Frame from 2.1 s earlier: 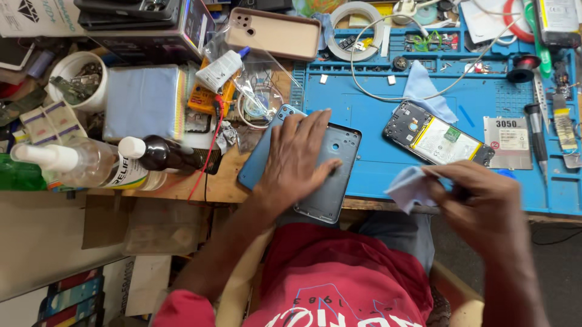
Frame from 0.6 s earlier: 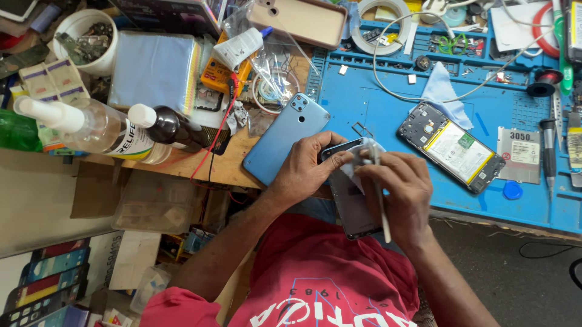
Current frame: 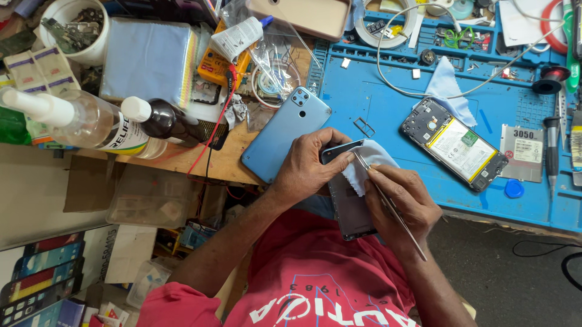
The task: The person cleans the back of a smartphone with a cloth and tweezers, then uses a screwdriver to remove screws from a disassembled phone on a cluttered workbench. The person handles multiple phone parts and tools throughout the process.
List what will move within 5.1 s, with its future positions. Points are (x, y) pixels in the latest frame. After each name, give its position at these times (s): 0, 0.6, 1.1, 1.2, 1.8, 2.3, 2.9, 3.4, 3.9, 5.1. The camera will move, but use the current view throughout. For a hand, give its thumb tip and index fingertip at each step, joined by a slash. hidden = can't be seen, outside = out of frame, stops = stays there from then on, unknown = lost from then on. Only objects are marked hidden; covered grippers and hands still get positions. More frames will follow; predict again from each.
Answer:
long metal tweezers: (390, 205) (389, 204) (396, 204) (402, 200) (393, 196) (397, 190) (424, 239) (397, 213) (393, 207) (429, 224)
right hand: (367, 183)/(374, 172) (368, 182)/(371, 171) (370, 180)/(373, 170) (377, 181)/(378, 170) (377, 170)/(383, 169) (375, 172)/(380, 174) (402, 190)/(394, 168) (369, 182)/(373, 173) (364, 182)/(367, 171) (392, 181)/(398, 170)

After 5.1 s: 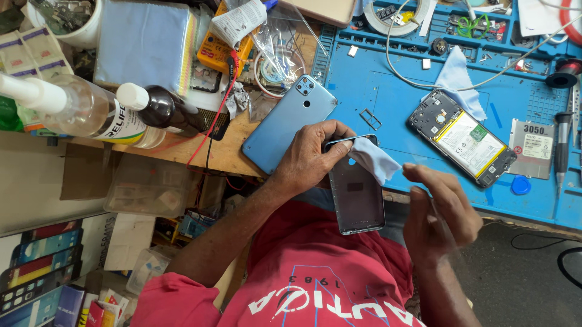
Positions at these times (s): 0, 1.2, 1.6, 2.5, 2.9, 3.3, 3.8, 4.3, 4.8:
phone back housing with dark interior: (356, 185) (346, 189) (353, 183) (350, 184) (348, 184) (344, 185) (343, 185) (341, 184) (344, 180)
light blue cleaning cloth: (375, 160) (355, 153) (394, 157) (365, 162) (362, 162) (359, 166) (359, 166) (355, 166) (401, 132)
long metal tweezers: (438, 223) (366, 180) (411, 215) (405, 202) (397, 200) (403, 202) (407, 198) (406, 197) (381, 193)
right hand: (400, 177)/(408, 166) (361, 179)/(356, 165) (400, 165)/(406, 167) (376, 174)/(385, 159) (372, 172)/(371, 161) (372, 172)/(370, 161) (372, 170)/(372, 157) (371, 169)/(369, 154) (356, 180)/(375, 170)

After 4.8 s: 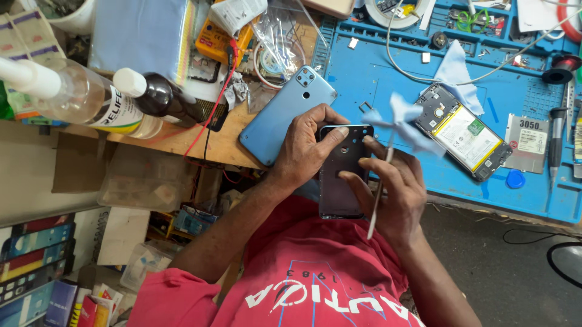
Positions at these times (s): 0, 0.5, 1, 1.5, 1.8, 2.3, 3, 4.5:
light blue cleaning cloth: (402, 124) (396, 148) (395, 146) (389, 148) (371, 141) (368, 141) (371, 146) (385, 155)
long metal tweezers: (381, 184) (455, 205) (446, 205) (436, 199) (405, 184) (408, 176) (435, 151) (467, 176)
right hand: (357, 171)/(376, 161) (454, 184)/(418, 157) (404, 172)/(414, 162) (396, 169)/(406, 160) (372, 159)/(377, 151) (373, 157)/(375, 146) (384, 140)/(387, 134) (416, 158)/(422, 152)

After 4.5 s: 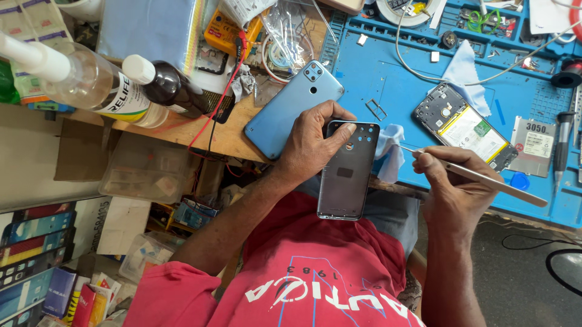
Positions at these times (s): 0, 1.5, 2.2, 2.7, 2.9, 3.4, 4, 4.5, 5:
phone back housing with dark interior: (346, 170) (346, 171) (343, 171) (342, 171) (341, 170) (344, 170) (344, 171) (350, 170) (339, 142)
light blue cleaning cloth: (390, 152) (372, 139) (371, 140) (371, 141) (370, 142) (371, 142) (372, 141) (408, 143) (420, 137)
long metal tweezers: (473, 175) (416, 178) (415, 177) (413, 179) (414, 181) (409, 186) (415, 181) (475, 188) (478, 193)
left hand: (354, 127)/(353, 123) (357, 128)/(353, 124) (355, 126)/(356, 124) (355, 127)/(355, 124) (356, 127)/(355, 123) (356, 127)/(356, 124) (356, 127)/(355, 124) (355, 125)/(354, 122) (337, 91)/(337, 87)
right hand: (422, 156)/(428, 150) (378, 151)/(385, 145) (377, 150)/(383, 144) (375, 152)/(380, 146) (374, 154)/(380, 148) (376, 156)/(379, 149) (382, 153)/(387, 146) (442, 156)/(447, 157) (455, 161)/(458, 154)

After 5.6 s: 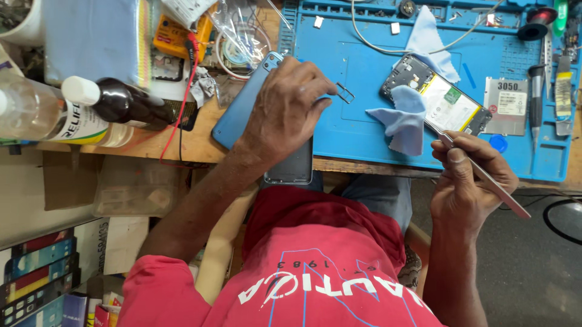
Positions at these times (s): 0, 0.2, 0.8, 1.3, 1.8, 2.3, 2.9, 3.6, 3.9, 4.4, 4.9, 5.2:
light blue cleaning cloth: (402, 119) (407, 120) (407, 108) (403, 117) (419, 111) (417, 110) (405, 118) (400, 122) (400, 119) (396, 125) (403, 123) (406, 112)
long metal tweezers: (476, 169) (479, 173) (500, 175) (437, 147) (466, 152) (457, 149) (443, 154) (437, 155) (438, 156) (438, 158) (450, 155) (440, 160)
left hand: (327, 100)/(329, 91) (342, 112)/(347, 103) (395, 84)/(394, 79) (421, 84)/(420, 74) (406, 107)/(420, 75) (414, 100)/(422, 83) (408, 99)/(409, 97) (398, 103)/(407, 93) (391, 104)/(395, 94) (393, 109)/(404, 100) (379, 96)/(386, 96) (360, 96)/(372, 98)
right hand: (455, 149)/(457, 144) (457, 155)/(463, 148) (475, 152)/(477, 150) (410, 108)/(415, 106) (438, 109)/(426, 105) (428, 112)/(416, 106) (416, 115)/(407, 113) (410, 117)/(402, 116) (409, 116)/(401, 118) (408, 122)/(401, 118) (419, 119)/(412, 117) (410, 112)/(415, 102)

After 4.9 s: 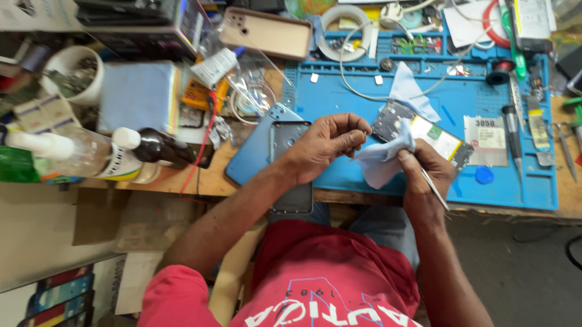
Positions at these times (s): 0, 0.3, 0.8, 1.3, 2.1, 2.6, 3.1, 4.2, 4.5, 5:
light blue cleaning cloth: (384, 156) (383, 148) (361, 140) stops
long metal tweezers: (430, 183) (420, 187) (406, 169) (394, 169) (422, 153) (387, 195) (382, 195) (381, 195) (380, 195) (390, 191)
left hand: (363, 135)/(370, 135) (346, 136)/(357, 137) (347, 142)/(353, 144) (344, 141)/(350, 142) (335, 139)/(345, 139) (323, 148)/(334, 144) (322, 150)/(331, 143) (319, 150)/(329, 146) stops
right hand: (400, 153)/(394, 152) (390, 147)/(393, 139) (360, 146)/(363, 133) (365, 141)/(365, 134) (414, 140)/(412, 114) (363, 177)/(368, 168) (358, 177)/(361, 169) (356, 178)/(360, 171) (355, 178)/(358, 172) (368, 176)/(371, 167)

